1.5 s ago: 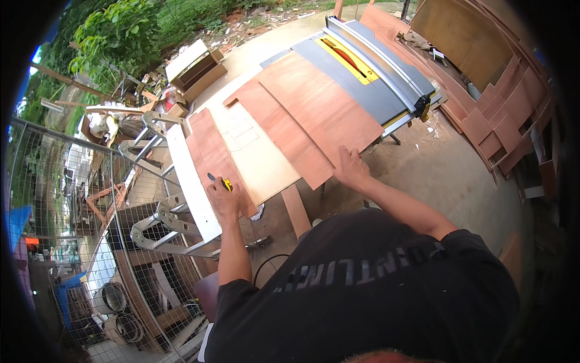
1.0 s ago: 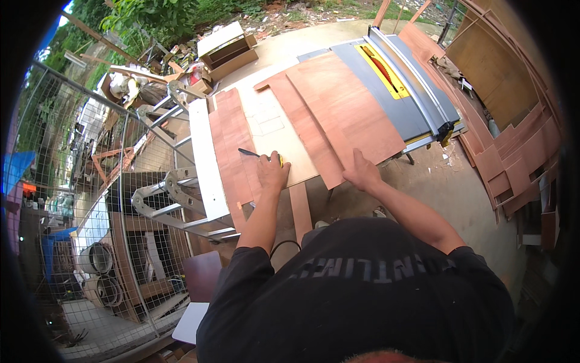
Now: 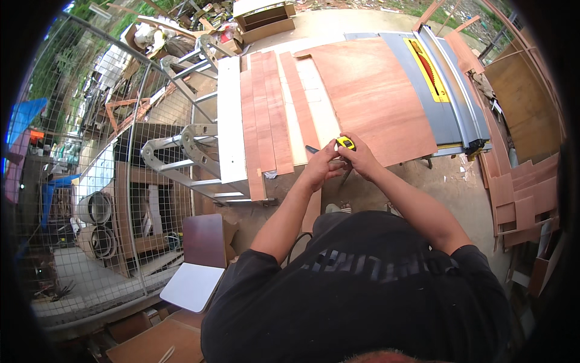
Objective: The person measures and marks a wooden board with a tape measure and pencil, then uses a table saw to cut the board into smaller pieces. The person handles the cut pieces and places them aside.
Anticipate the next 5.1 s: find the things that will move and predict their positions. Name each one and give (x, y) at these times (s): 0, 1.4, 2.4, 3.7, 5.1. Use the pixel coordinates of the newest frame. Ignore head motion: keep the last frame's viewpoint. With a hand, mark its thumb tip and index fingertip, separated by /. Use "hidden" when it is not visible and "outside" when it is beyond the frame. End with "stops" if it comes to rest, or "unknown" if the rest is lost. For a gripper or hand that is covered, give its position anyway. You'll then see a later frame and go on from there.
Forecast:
large notched reddish plywood board: (373, 98) (377, 103) (356, 97) (367, 96) (398, 152)
yellow and black tape measure: (345, 143) (402, 125) (354, 112) (402, 130) (248, 134)
left hand: (330, 143)/(337, 142) (341, 132)/(328, 109) (331, 123)/(318, 109) (401, 143)/(407, 123) (370, 150)/(349, 130)
right hand: (338, 147)/(340, 135) (385, 134)/(399, 119) (368, 150)/(370, 140) (423, 151)/(432, 147) (428, 207)/(419, 200)

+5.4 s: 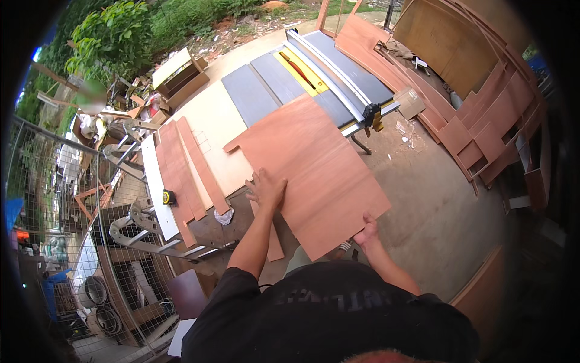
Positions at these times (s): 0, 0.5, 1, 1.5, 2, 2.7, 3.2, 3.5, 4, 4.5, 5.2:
large notched reddish plywood board: (310, 172) (323, 168) (323, 160) (326, 158) (321, 153) (317, 148) (318, 147) (314, 142) (309, 133) (303, 126) (294, 114)
left hand: (284, 181)/(260, 169) (296, 162)/(274, 150) (294, 153)/(271, 140) (295, 152)/(271, 141) (291, 147)/(268, 136) (287, 141)/(264, 130) (301, 151)/(275, 140) (297, 146)/(273, 135) (291, 138)/(267, 127) (281, 132)/(259, 115) (274, 118)/(253, 104)
right hand: (364, 210)/(354, 206) (379, 209)/(366, 206) (375, 204)/(363, 200) (365, 221)/(357, 207) (358, 207)/(349, 196) (353, 199)/(345, 188) (350, 197)/(343, 185) (347, 192)/(340, 179) (340, 181)/(333, 169) (330, 182)/(325, 162) (318, 174)/(315, 145)

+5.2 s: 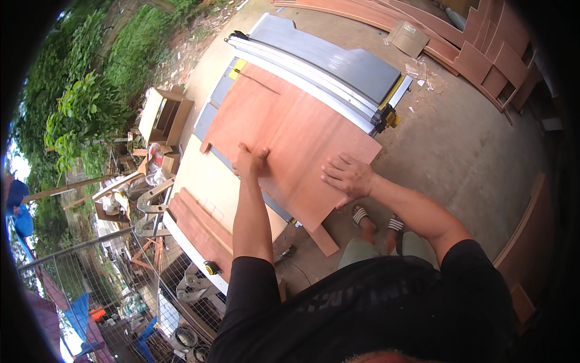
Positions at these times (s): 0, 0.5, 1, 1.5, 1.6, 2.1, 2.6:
large notched reddish plywood board: (288, 141) (283, 140) (284, 139) (281, 141) (282, 140) (274, 136) (269, 133)
left hand: (269, 150)/(240, 142) (268, 154)/(241, 149) (290, 176)/(260, 168) (286, 176)/(259, 170) (286, 176)/(259, 170) (279, 169)/(253, 162) (276, 165)/(252, 161)
right hand: (340, 206)/(325, 176) (332, 199)/(317, 170) (323, 208)/(307, 179) (320, 207)/(305, 179) (318, 206)/(304, 178) (310, 198)/(297, 170) (308, 194)/(294, 168)

